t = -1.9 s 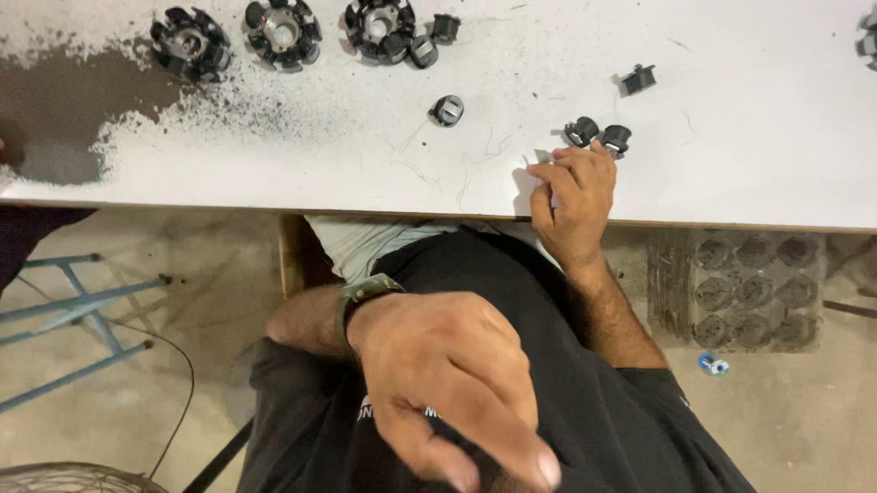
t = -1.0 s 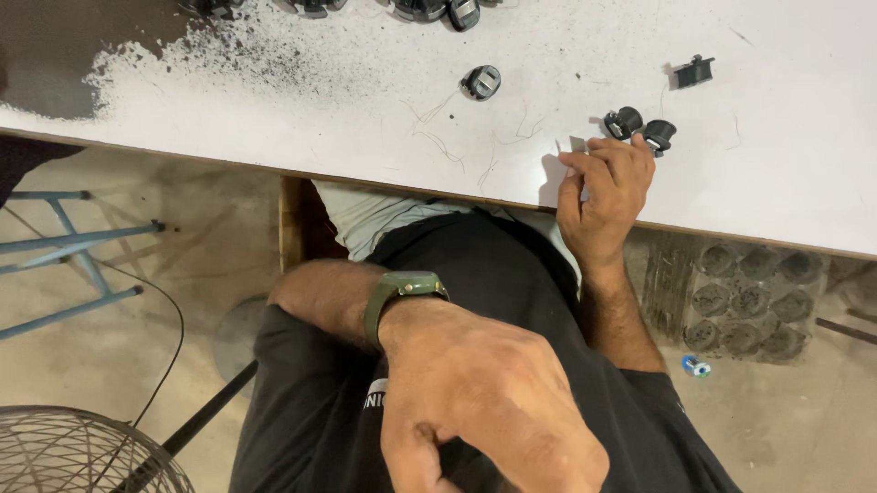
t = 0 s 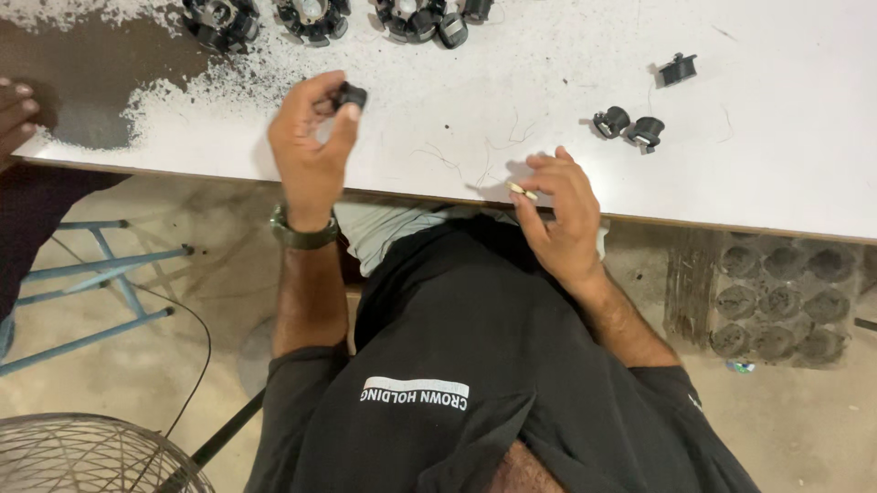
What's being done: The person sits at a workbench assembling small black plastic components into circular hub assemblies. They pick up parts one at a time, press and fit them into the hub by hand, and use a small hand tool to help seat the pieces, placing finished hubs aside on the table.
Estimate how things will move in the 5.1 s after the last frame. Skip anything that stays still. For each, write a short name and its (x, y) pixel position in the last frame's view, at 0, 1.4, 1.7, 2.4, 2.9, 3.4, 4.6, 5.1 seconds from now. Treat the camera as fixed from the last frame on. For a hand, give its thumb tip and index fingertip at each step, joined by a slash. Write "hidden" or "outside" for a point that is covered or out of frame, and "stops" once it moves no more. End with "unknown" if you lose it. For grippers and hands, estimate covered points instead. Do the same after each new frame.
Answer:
small black coil bobbin: (349, 97) (509, 164) (510, 163) (508, 160) stops
small blade with taped handle: (522, 190) (529, 145) (531, 148) (516, 195) (518, 206) (518, 206) (517, 212) (542, 167)
left hand: (352, 105)/(340, 77) (486, 175)/(503, 150) (486, 177)/(495, 161) (489, 179)/(490, 165) (487, 180)/(489, 168) (493, 183)/(494, 175) (487, 179)/(487, 171) (484, 174)/(486, 146)
right hand: (524, 186)/(533, 173) (503, 184)/(521, 156) (503, 182)/(523, 160) (511, 197)/(527, 188) (507, 193)/(516, 187) (506, 191)/(512, 186) (507, 191)/(509, 193) (527, 189)/(528, 176)

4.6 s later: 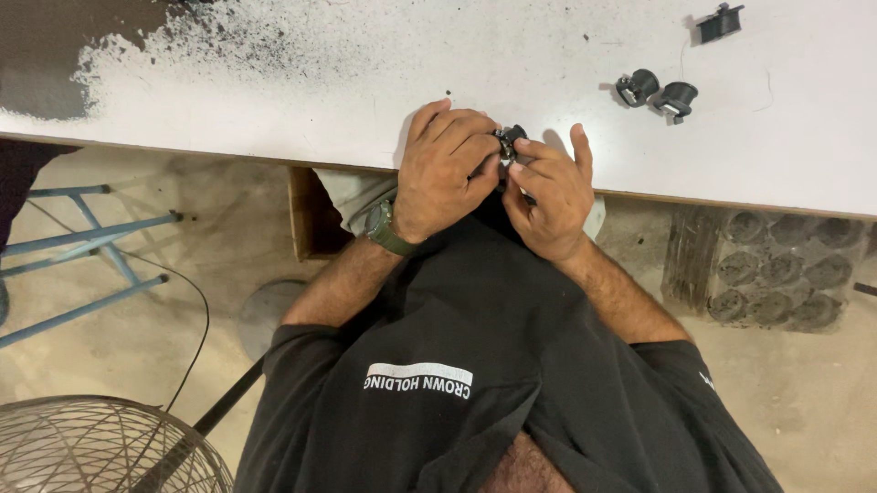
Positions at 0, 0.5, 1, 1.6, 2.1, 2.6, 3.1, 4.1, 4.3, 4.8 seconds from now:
small black coil bobbin: (510, 141) (515, 138) (519, 141) (513, 155) (514, 155) (518, 152) (657, 74) stops
small black coil bobbin: outside outside outside outside outside outside outside (483, 151) (505, 159) (519, 159)
small blade with taped handle: (525, 193) (556, 143) (544, 127) (535, 132) (540, 172) (530, 190) (618, 145) (538, 110) (530, 118) (544, 133)
left hand: (492, 156)/(493, 148) (489, 151)/(492, 120) (486, 152)/(491, 140) (483, 159)/(483, 149) (489, 163)/(484, 157) (496, 164)/(490, 160) (479, 101)/(466, 70) (459, 155)/(484, 139) (468, 186)/(498, 151) (494, 178)/(500, 163)
right hand: (514, 168)/(517, 173) (536, 167)/(539, 154) (511, 160)/(531, 137) (510, 173)/(524, 146) (532, 178)/(543, 172) (519, 176)/(523, 175) (595, 149)/(612, 144) (508, 170)/(519, 125) (503, 171)/(519, 135) (511, 176)/(539, 150)

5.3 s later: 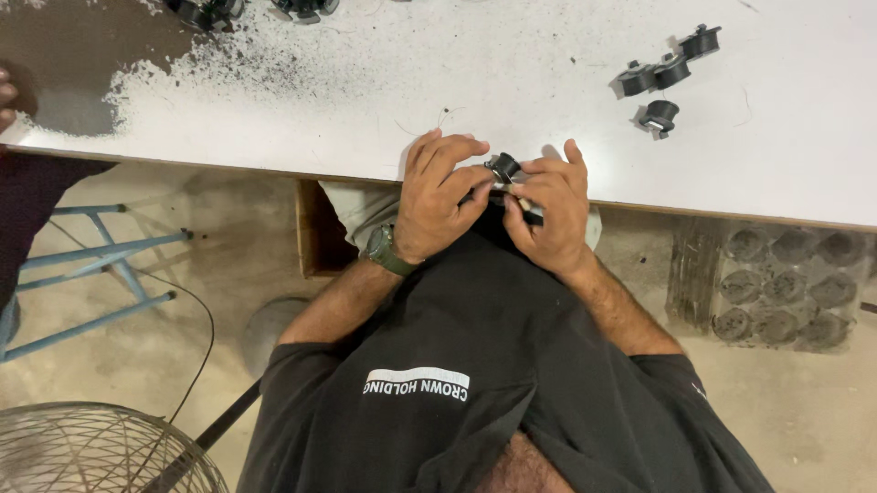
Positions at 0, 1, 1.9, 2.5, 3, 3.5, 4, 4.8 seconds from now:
small blade with taped handle: (523, 203) (521, 203) (515, 207) (539, 130) (528, 142) stops
left hand: (484, 183)/(485, 174) (484, 175)/(481, 170) (480, 179)/(477, 178) (482, 166)/(480, 144) (480, 163)/(480, 157) (477, 165)/(477, 160) (476, 168)/(473, 155) (487, 168)/(487, 163)
right hand: (512, 195)/(520, 191) (508, 190)/(513, 188) (506, 186)/(502, 188) (506, 176)/(525, 141) (500, 178)/(518, 152) stops

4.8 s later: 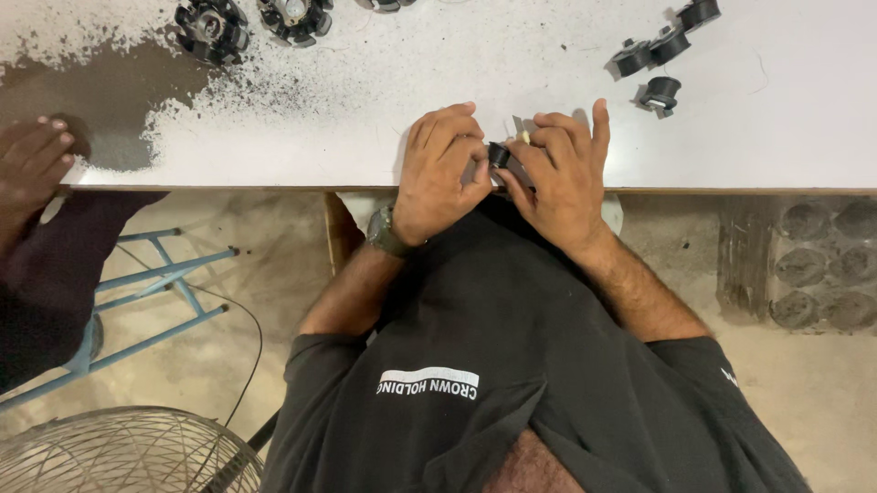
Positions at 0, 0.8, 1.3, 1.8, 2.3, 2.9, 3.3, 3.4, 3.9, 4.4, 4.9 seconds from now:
small black coil bobbin: (497, 155) (495, 150) (495, 149) (495, 148) (543, 108) (603, 71) stops
small black coil bobbin: hidden hidden hidden hidden outside (475, 63) (503, 147) stops
small blade with taped handle: (523, 134) (520, 127) (505, 179) (509, 184) (552, 133) (541, 133) (538, 127) (537, 125) (534, 129) (524, 174) (522, 183)
left hand: (480, 160)/(477, 155) (463, 164)/(458, 156) (467, 161)/(463, 152) (469, 164)/(463, 160) (471, 139)/(462, 122) (487, 83)/(471, 64) (504, 177)/(492, 161) (497, 177)/(488, 162) (487, 162)/(491, 145) (485, 166)/(482, 156) (484, 165)/(481, 159)
right hand: (500, 172)/(509, 146) (500, 170)/(511, 140) (502, 183)/(512, 170) (499, 176)/(497, 169) (553, 146)/(556, 135) (542, 165)/(529, 148) (515, 173)/(524, 138) (507, 168)/(523, 136) (510, 162)/(525, 141) (522, 176)/(532, 166) (513, 174)/(512, 165)

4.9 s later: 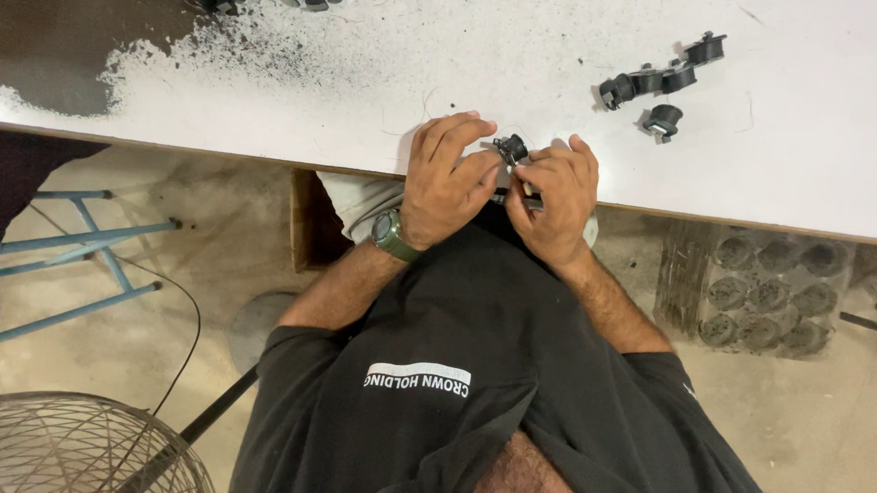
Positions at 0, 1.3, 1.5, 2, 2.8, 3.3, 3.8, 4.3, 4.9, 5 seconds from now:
small black coil bobbin: (511, 149) (510, 147) (509, 145) (513, 145) (515, 160) (508, 158) (515, 155) (523, 152) (592, 103) hidden
small black coil bobbin: (704, 51) (704, 51) (704, 51) (704, 51) (704, 51) (704, 51) (704, 51) (704, 51) (697, 51) (734, 30)
small blade with taped handle: (526, 188) (523, 195) (522, 191) (550, 132) (542, 145) (543, 142) (524, 195) (531, 190) (558, 114) (599, 98)
left hand: (491, 166)/(490, 159) (492, 164)/(492, 158) (492, 164)/(491, 157) (498, 147)/(500, 130) (498, 169)/(500, 157) (483, 161)/(480, 156) (494, 168)/(490, 162) (498, 171)/(497, 163) (462, 161)/(464, 155) (465, 163)/(468, 156)
right hand: (516, 178)/(521, 169) (515, 179)/(517, 178) (516, 175)/(516, 174) (517, 175)/(534, 147) (516, 178)/(529, 159) (519, 178)/(530, 159) (515, 186)/(523, 179) (523, 179)/(525, 168) (574, 119)/(578, 114) (612, 103)/(617, 98)

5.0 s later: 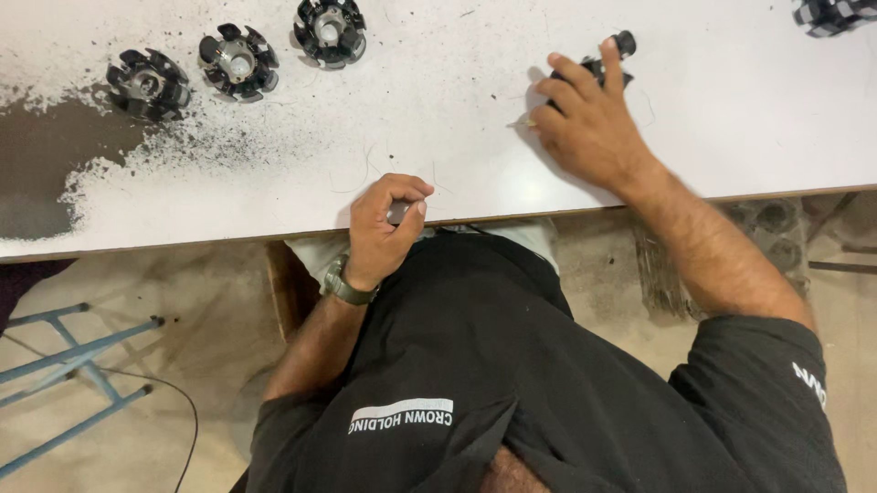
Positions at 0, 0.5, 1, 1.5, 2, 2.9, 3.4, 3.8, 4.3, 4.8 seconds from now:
black and silver circular hub: (329, 33) (329, 33) (329, 33) (401, 113) (460, 194) (453, 201) (463, 198) (454, 187) stops
small blade with taped handle: (526, 122) outside (390, 242) (531, 153) (490, 176) (480, 175) (501, 212) (487, 192) (488, 204) (484, 202)
left hand: (418, 203)/(419, 197) (381, 227)/(380, 222) (347, 97)/(315, 17) (420, 153)/(396, 71) (483, 217)/(453, 188) (452, 217)/(450, 191) (466, 207)/(457, 182) (456, 187)/(452, 166) (453, 189)/(450, 175) (448, 185)/(444, 175)
right hand: (539, 123)/(542, 118) outside (399, 245)/(395, 237) (527, 166)/(536, 151) (495, 185)/(506, 175) (482, 185)/(490, 176) (490, 208)/(496, 198) (480, 188)/(485, 179) (477, 199)/(483, 190) (473, 196)/(477, 185)

